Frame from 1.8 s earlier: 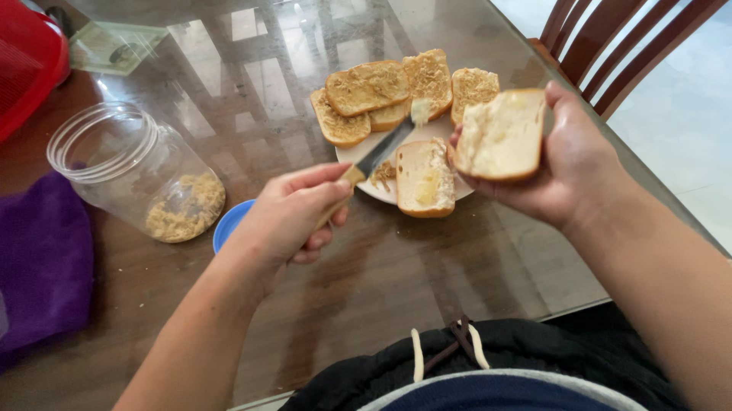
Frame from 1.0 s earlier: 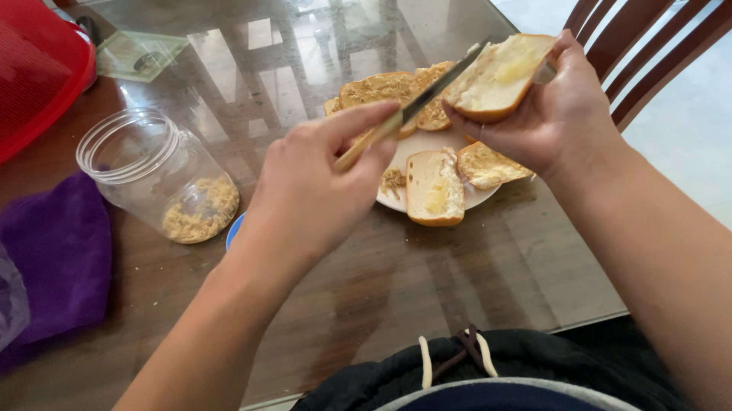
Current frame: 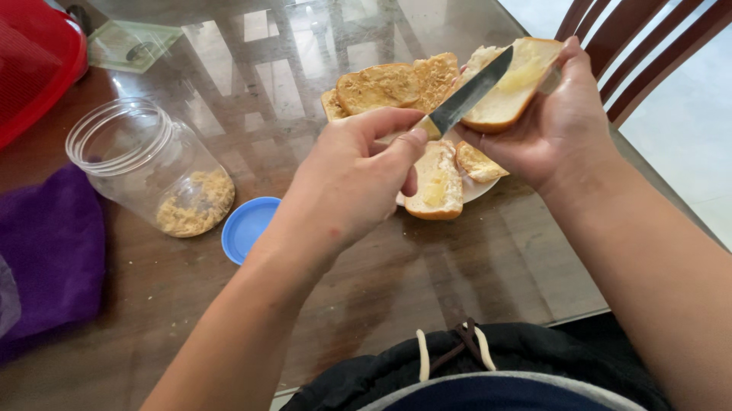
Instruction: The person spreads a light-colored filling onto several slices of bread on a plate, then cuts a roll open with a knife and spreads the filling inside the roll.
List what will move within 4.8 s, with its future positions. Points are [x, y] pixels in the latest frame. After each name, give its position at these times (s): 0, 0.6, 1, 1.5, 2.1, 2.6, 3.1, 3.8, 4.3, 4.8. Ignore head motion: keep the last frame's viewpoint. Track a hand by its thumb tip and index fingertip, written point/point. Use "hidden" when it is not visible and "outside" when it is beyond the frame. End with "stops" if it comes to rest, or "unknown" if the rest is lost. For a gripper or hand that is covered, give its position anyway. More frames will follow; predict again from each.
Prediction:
small knife with wooden handle: [432, 126] [427, 141] [426, 148] [415, 122] [435, 133] [424, 128] [445, 128] [435, 146] [403, 155] [415, 142]
left hand: [420, 132]/[428, 121] [410, 154]/[428, 139] [406, 161]/[421, 148] [407, 140]/[412, 100] [402, 166]/[421, 128] [403, 154]/[412, 120] [420, 163]/[438, 123] [406, 176]/[422, 140] [390, 164]/[400, 151] [398, 151]/[401, 136]
right hand: [577, 40]/[487, 46] [584, 45]/[490, 47] [591, 43]/[498, 47] [574, 43]/[490, 49] [580, 41]/[498, 42] [587, 35]/[494, 41] [586, 49]/[506, 50] [595, 46]/[516, 40] [580, 43]/[500, 38] [558, 54]/[478, 59]

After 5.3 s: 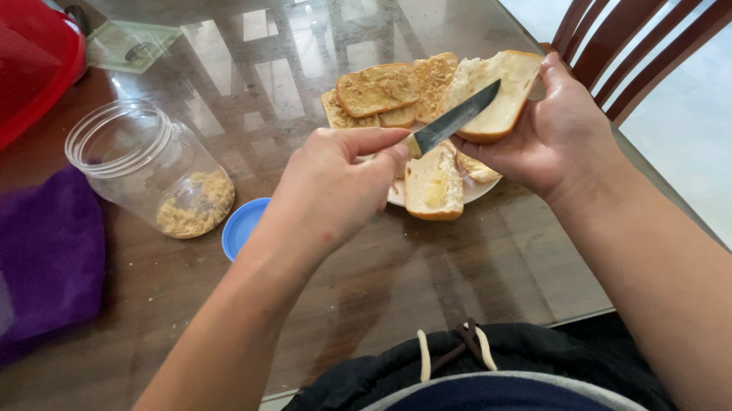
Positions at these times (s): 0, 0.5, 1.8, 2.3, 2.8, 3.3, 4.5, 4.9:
small knife with wooden handle: [416, 144] [402, 122] [432, 112] [451, 110] [465, 112] [469, 111] [462, 99] [465, 137]
buttered bread roll half: [495, 95] [490, 98] [488, 85] [481, 92] [483, 88] [486, 85] [514, 75] [534, 79]
left hand: [403, 151]/[408, 137] [391, 128]/[394, 116] [424, 149]/[423, 104] [443, 147]/[446, 104] [448, 148]/[453, 107] [449, 153]/[457, 106] [448, 142]/[457, 94] [434, 172]/[453, 129]
right hand: [552, 55]/[473, 58] [548, 55]/[474, 59] [549, 50]/[471, 51] [538, 56]/[462, 56] [533, 73]/[470, 59] [530, 53]/[468, 39] [565, 52]/[510, 38] [584, 59]/[530, 39]

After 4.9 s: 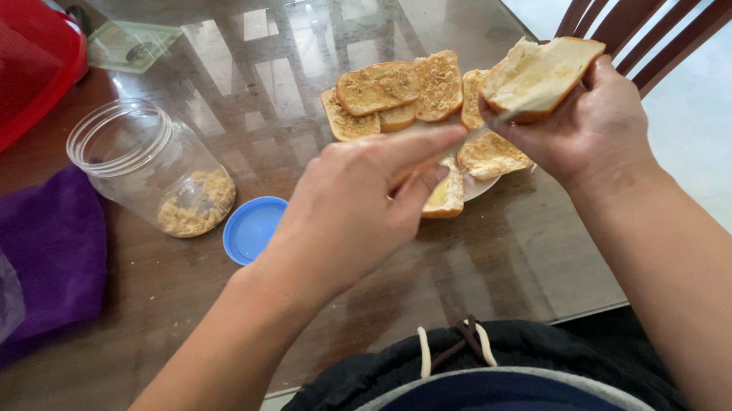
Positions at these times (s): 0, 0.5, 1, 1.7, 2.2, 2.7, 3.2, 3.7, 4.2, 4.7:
small knife with wooden handle: [469, 136] [471, 132] [442, 77] [439, 75] [456, 110] [435, 90] [480, 124] [461, 124] [441, 125] [452, 73]
buttered bread roll half: [540, 76] [532, 72] [509, 82] [504, 78] [503, 85] [519, 69] [530, 68] [537, 67] [536, 65] [520, 71]
left hand: [437, 171]/[457, 127] [438, 177]/[457, 135] [425, 123]/[430, 73] [430, 115]/[428, 66] [446, 151]/[449, 105] [422, 104]/[429, 84] [456, 166]/[468, 121] [450, 148]/[460, 101] [430, 173]/[439, 128] [439, 127]/[447, 66]
right hand: [591, 56]/[536, 36] [593, 51]/[528, 34] [575, 45]/[499, 44] [567, 43]/[497, 37] [559, 45]/[489, 35] [578, 30]/[513, 28] [601, 33]/[517, 28] [607, 29]/[526, 22] [608, 35]/[513, 36] [591, 36]/[511, 28]

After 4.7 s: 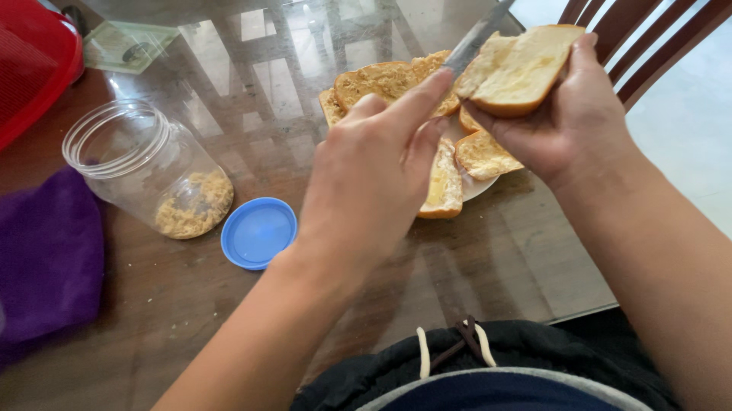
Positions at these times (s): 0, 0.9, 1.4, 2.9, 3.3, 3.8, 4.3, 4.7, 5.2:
small knife with wooden handle: [450, 71] [483, 113] [460, 112] [434, 96] [455, 118] [458, 109] [455, 123] [439, 97] [473, 118]
buttered bread roll half: [518, 70] [518, 75] [512, 77] [508, 84] [511, 81] [506, 82] [496, 87] [502, 86] [528, 80]
left hand: [437, 126]/[445, 64] [474, 153]/[481, 107] [445, 123]/[448, 97] [422, 93]/[421, 87] [434, 122]/[446, 122] [437, 107]/[450, 108] [432, 128]/[447, 123] [424, 115]/[422, 87] [445, 170]/[465, 115]
right hand: [589, 34]/[509, 26] [581, 47]/[507, 39] [567, 45]/[497, 37] [578, 43]/[499, 42] [582, 39]/[487, 45] [576, 43]/[480, 47] [562, 43]/[471, 50] [574, 44]/[485, 42] [584, 52]/[508, 46]

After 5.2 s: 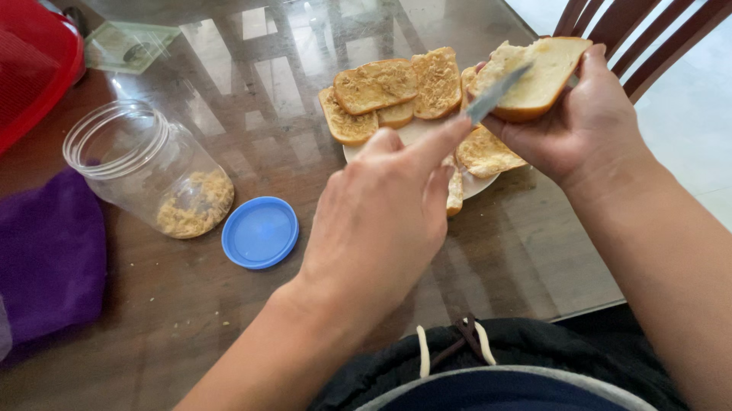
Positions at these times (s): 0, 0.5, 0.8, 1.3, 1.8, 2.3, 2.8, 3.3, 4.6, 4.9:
small knife with wooden handle: [471, 116] [499, 131] [479, 108] [482, 118] [500, 102] [467, 80] [455, 104] [451, 126] [444, 116] [457, 116]
buttered bread roll half: [528, 76] [538, 75] [542, 69] [543, 73] [520, 76] [530, 78] [534, 78] [531, 79] [537, 68] [536, 68]
left hand: [444, 169]/[463, 114] [465, 185]/[488, 127] [452, 168]/[472, 111] [453, 171]/[475, 118] [476, 144]/[493, 91] [445, 133]/[465, 80] [433, 157]/[453, 110] [428, 182]/[451, 130] [429, 139]/[434, 103] [442, 145]/[448, 108]
right hand: [586, 47]/[508, 42] [584, 48]/[527, 33] [593, 39]/[531, 26] [589, 47]/[539, 35] [573, 66]/[512, 51] [586, 49]/[518, 35] [590, 47]/[520, 39] [578, 49]/[514, 45] [600, 31]/[525, 24] [603, 35]/[527, 27]

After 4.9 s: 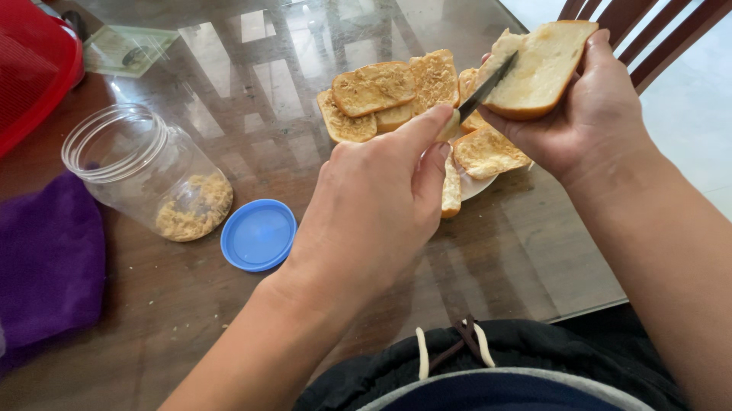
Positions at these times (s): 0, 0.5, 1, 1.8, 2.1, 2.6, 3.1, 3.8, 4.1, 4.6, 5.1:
small knife with wooden handle: [456, 116] [454, 79] [450, 121] [454, 114] [456, 102] [448, 79] [426, 100] [440, 71] [454, 74] [444, 62] [445, 77]
left hand: [442, 146]/[447, 109] [432, 126]/[441, 74] [433, 143]/[432, 113] [436, 142]/[443, 100] [429, 146]/[444, 98] [428, 105]/[431, 72] [401, 111]/[411, 95] [407, 90]/[417, 77] [431, 74]/[436, 69] [422, 92]/[424, 52] [416, 114]/[427, 69]
right hand: [603, 35]/[526, 27] [595, 33]/[525, 26] [602, 31]/[524, 26] [608, 28]/[531, 19] [606, 30]/[531, 23] [593, 24]/[524, 17] [598, 24]/[531, 14] [604, 20]/[530, 7] [605, 3]/outside outside/[518, 5] [603, 2]/[521, 5]

